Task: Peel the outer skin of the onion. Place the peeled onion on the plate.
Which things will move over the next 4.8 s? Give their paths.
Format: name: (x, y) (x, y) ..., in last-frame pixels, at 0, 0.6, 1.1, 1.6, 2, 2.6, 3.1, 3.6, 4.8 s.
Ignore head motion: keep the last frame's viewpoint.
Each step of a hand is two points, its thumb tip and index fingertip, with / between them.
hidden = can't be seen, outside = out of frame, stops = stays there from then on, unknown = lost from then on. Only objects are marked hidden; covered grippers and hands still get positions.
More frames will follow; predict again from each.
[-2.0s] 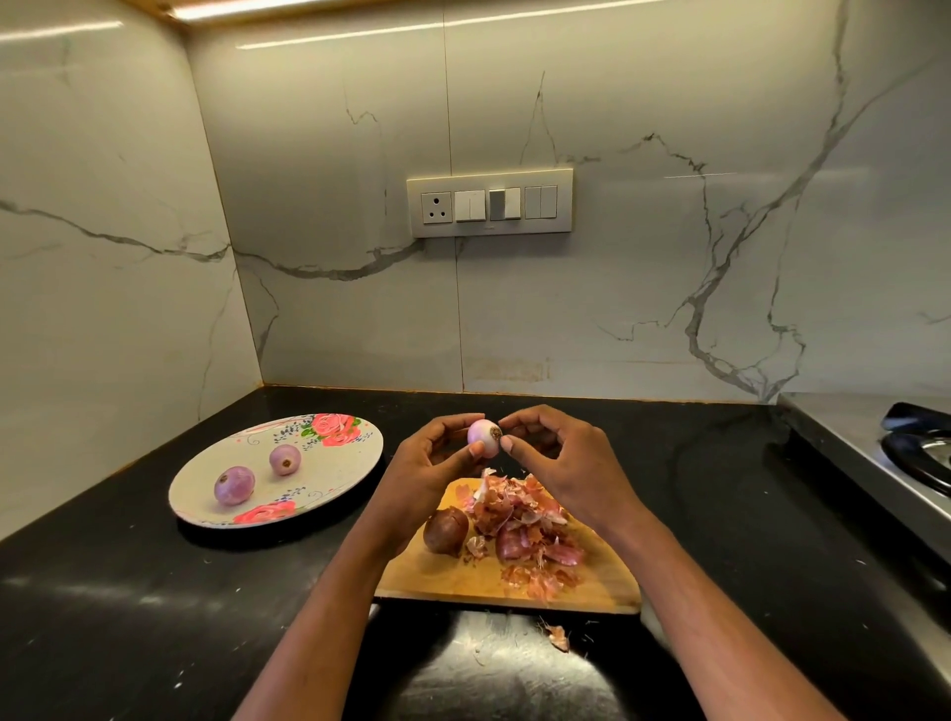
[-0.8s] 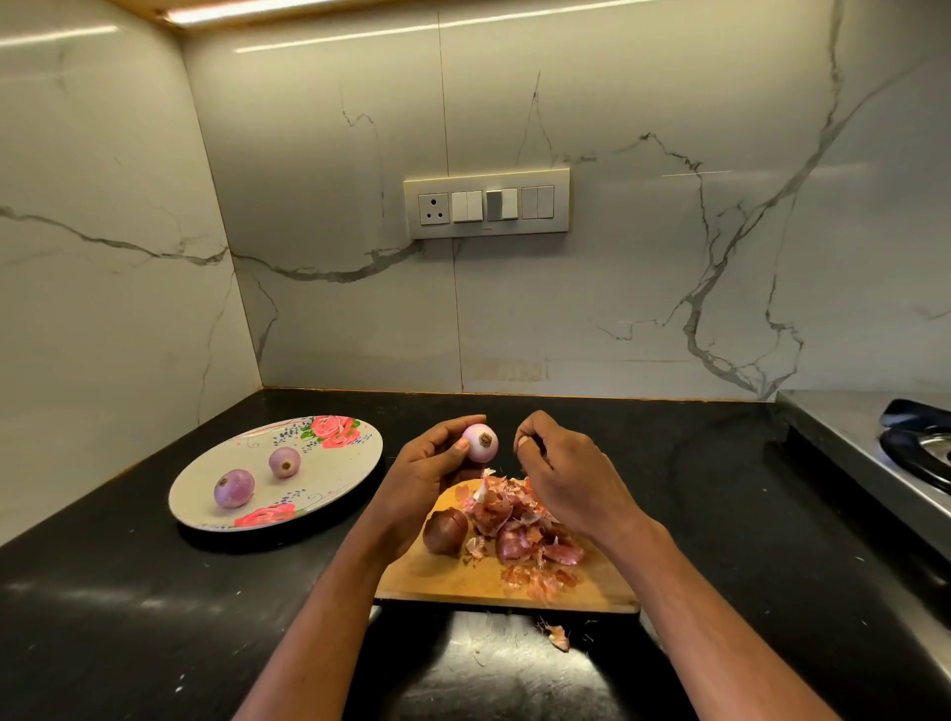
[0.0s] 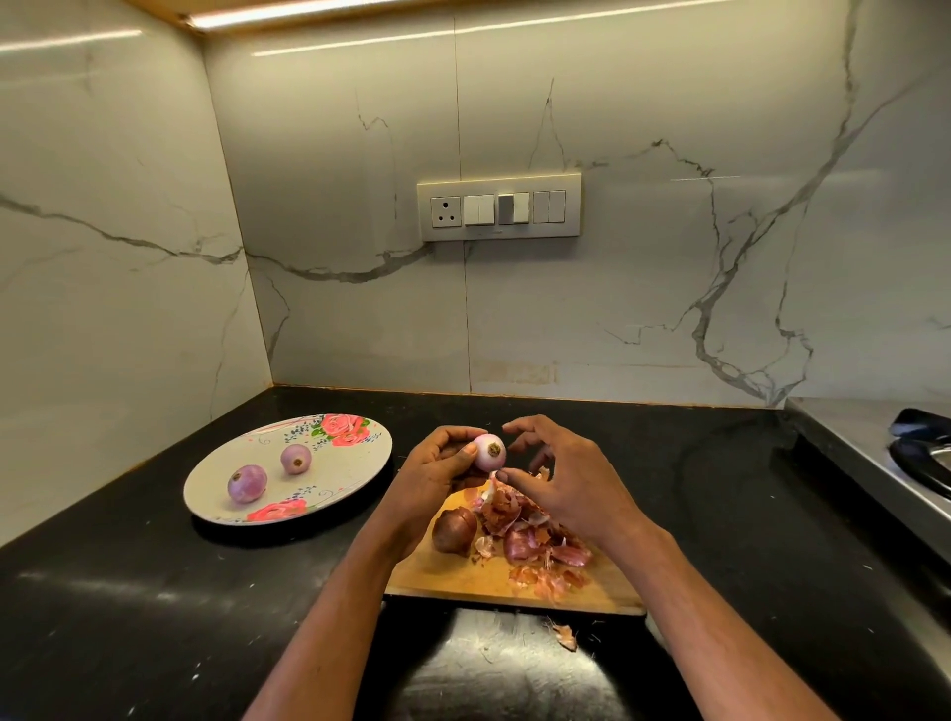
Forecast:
small pale peeled onion: (487, 452) (425, 435) (276, 470) (288, 471) stops
red onion with brown skin: (455, 531) (455, 531) (455, 531) (455, 531) (458, 528) (463, 523) (500, 454) (506, 443) (508, 434)
left hand: (470, 448)/(484, 434) (401, 429)/(407, 419) (236, 483)/(238, 467) (263, 484)/(263, 463) (368, 483)/(372, 463) (453, 517)/(453, 498) (502, 438)/(501, 436) (508, 414)/(496, 423) (516, 440)/(510, 411)
right hand: (496, 475)/(503, 422) (415, 458)/(423, 419) (266, 485)/(277, 451) (275, 487)/(292, 449) (375, 484)/(374, 460) (467, 544)/(461, 504) (508, 466)/(515, 437) (519, 445)/(519, 436) (523, 451)/(526, 433)

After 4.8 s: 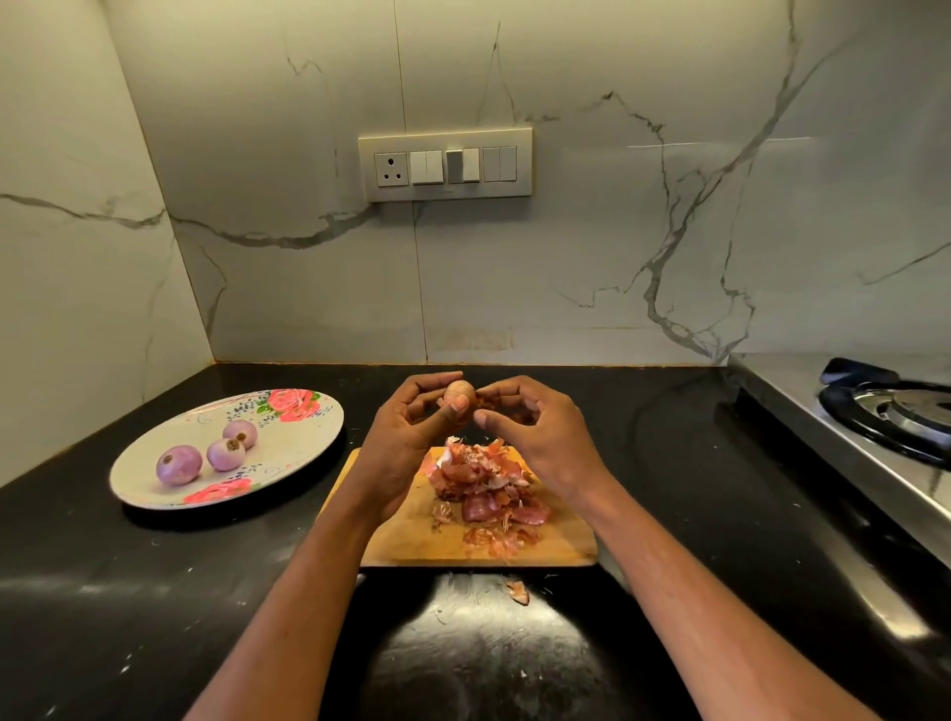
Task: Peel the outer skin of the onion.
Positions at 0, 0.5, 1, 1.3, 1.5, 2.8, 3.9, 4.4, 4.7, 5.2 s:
red onion with brown skin: (459, 398) (471, 403) (474, 403) (472, 407) (472, 406) (477, 409) (462, 403) (469, 410) stops
left hand: (467, 403)/(461, 375) (478, 428)/(470, 382) (483, 417)/(469, 384) (484, 417)/(475, 387) (482, 423)/(473, 387) (485, 439)/(474, 389) (470, 432)/(461, 384) (477, 423)/(475, 396) (476, 421)/(478, 402) (471, 416)/(477, 393)
right hand: (475, 414)/(477, 396) (498, 396)/(488, 398) (497, 393)/(491, 392) (498, 393)/(487, 398) (503, 391)/(485, 395) (507, 384)/(492, 391) (481, 400)/(476, 376) (493, 407)/(489, 387) (489, 412)/(488, 401) (488, 405)/(492, 398)

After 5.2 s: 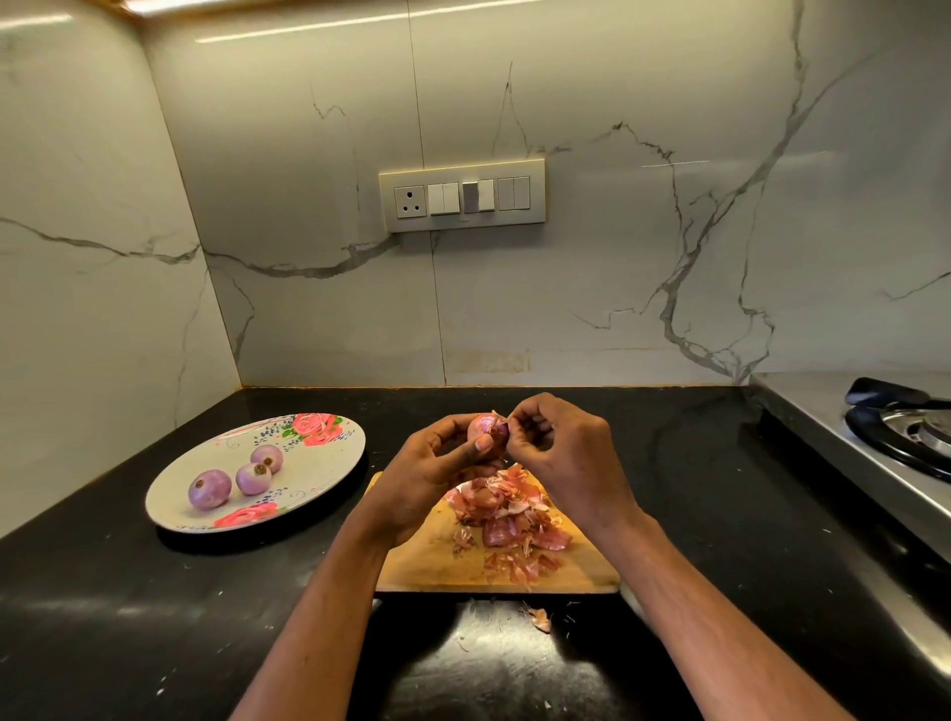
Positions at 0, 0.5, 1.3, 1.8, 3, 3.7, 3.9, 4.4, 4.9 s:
left hand: (490, 441)/(496, 418) (480, 443)/(480, 418) (481, 457)/(493, 438) (467, 430)/(476, 421) (468, 429)/(482, 411) (459, 422)/(471, 400) (464, 427)/(477, 407) (487, 435)/(486, 417) (480, 432)/(491, 413)
right hand: (507, 430)/(511, 423) (495, 436)/(493, 411) (550, 400)/(550, 399) (501, 430)/(496, 412) (496, 435)/(495, 415) (508, 459)/(497, 442) (501, 421)/(497, 411) (502, 437)/(500, 423) (520, 419)/(514, 414)

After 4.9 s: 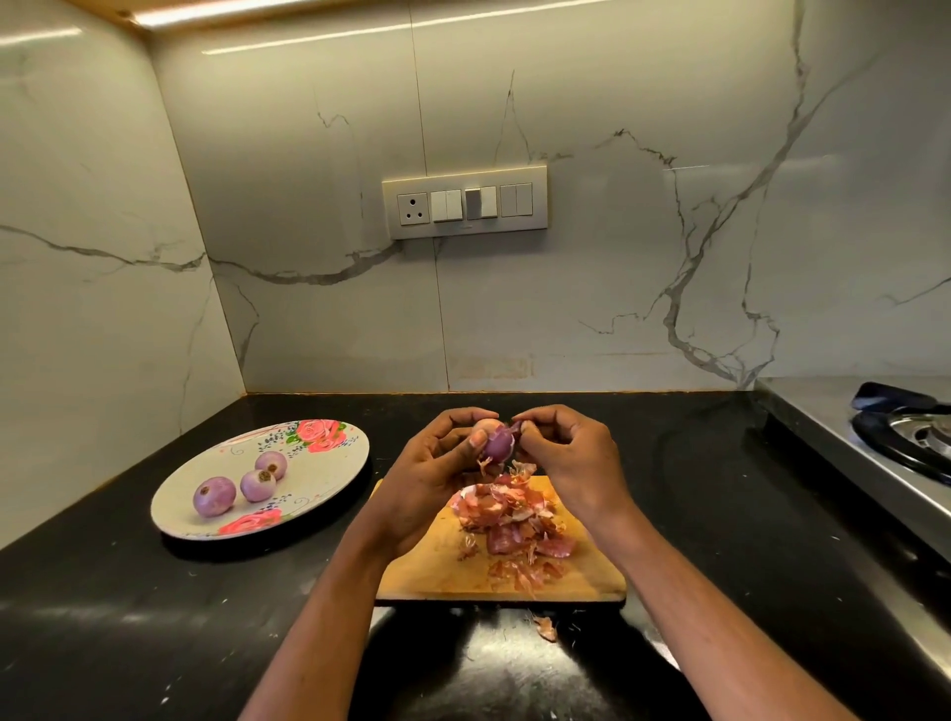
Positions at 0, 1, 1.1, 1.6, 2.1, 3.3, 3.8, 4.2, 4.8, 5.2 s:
red onion with brown skin: (495, 442) (487, 449) (489, 450) (489, 441) (474, 437) (484, 443) (491, 452) (491, 451) (491, 446) (492, 442)
left hand: (484, 439)/(494, 420) (479, 433)/(496, 424) (480, 434)/(500, 427) (472, 427)/(499, 419) (483, 443)/(487, 414) (495, 451)/(488, 420) (496, 462)/(492, 433) (498, 460)/(494, 430) (494, 453)/(492, 424) (494, 448)/(492, 418)
right hand: (524, 425)/(518, 420) (500, 447)/(499, 438) (503, 448)/(502, 439) (522, 428)/(518, 427) (522, 436)/(498, 425) (509, 436)/(505, 413) (508, 449)/(501, 436) (504, 447)/(505, 437) (510, 442)/(507, 436) (509, 434)/(515, 429)

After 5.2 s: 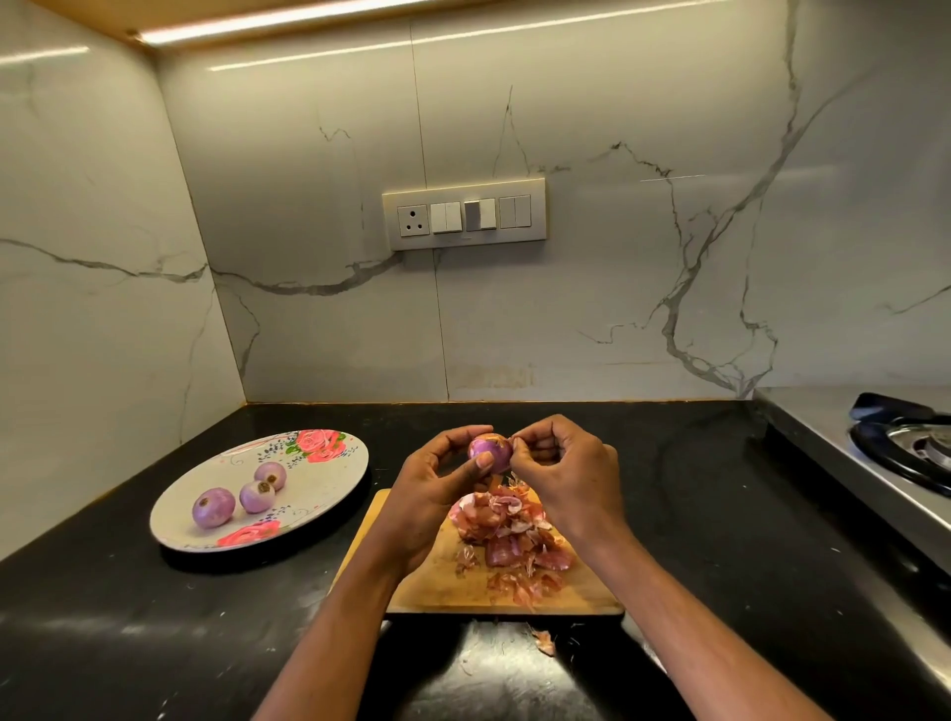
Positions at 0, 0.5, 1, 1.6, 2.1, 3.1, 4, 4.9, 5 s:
red onion with brown skin: (490, 453) (472, 432) (481, 450) (488, 452) (493, 456) (471, 443) (483, 457) stops
left hand: (493, 460)/(491, 429) (464, 443)/(468, 410) (489, 454)/(480, 426) (501, 467)/(484, 433) (499, 468)/(490, 435) (474, 453)/(474, 422) (497, 473)/(484, 442) (491, 463)/(479, 437) (493, 466)/(483, 437)
right hand: (508, 445)/(514, 440) (533, 455)/(522, 445) (506, 445)/(499, 436) (509, 449)/(499, 440) (510, 457)/(507, 445) (531, 457)/(502, 449) (508, 463)/(503, 447) stops

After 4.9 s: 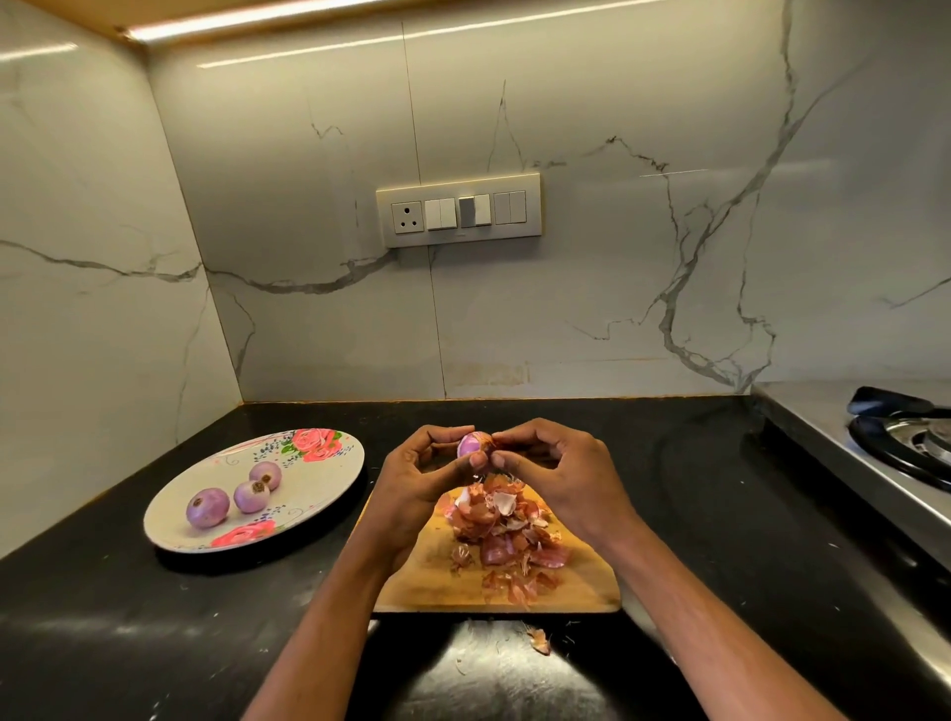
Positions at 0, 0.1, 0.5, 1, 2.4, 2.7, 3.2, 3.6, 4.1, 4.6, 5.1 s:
red onion with brown skin: (475, 449) (479, 452) (490, 451) (484, 449) (487, 467) (488, 470) (480, 463) (478, 462) (475, 456) (482, 453) (473, 447)
left hand: (485, 461)/(473, 435) (487, 464)/(477, 434) (492, 472)/(484, 436) (484, 460)/(479, 426) (481, 458)/(491, 439) (478, 460)/(492, 445) (469, 451)/(487, 439) (464, 450)/(487, 440) (467, 446)/(481, 437) (478, 448)/(486, 432) (480, 456)/(472, 425)
right hand: (496, 457)/(494, 438) (500, 457)/(498, 442) (508, 441)/(514, 436) (514, 450)/(508, 444) (502, 463)/(495, 445) (502, 465)/(496, 456) (490, 474)/(493, 454) (491, 472)/(486, 450) (499, 461)/(493, 459) (495, 459)/(502, 441) (500, 464)/(498, 470)

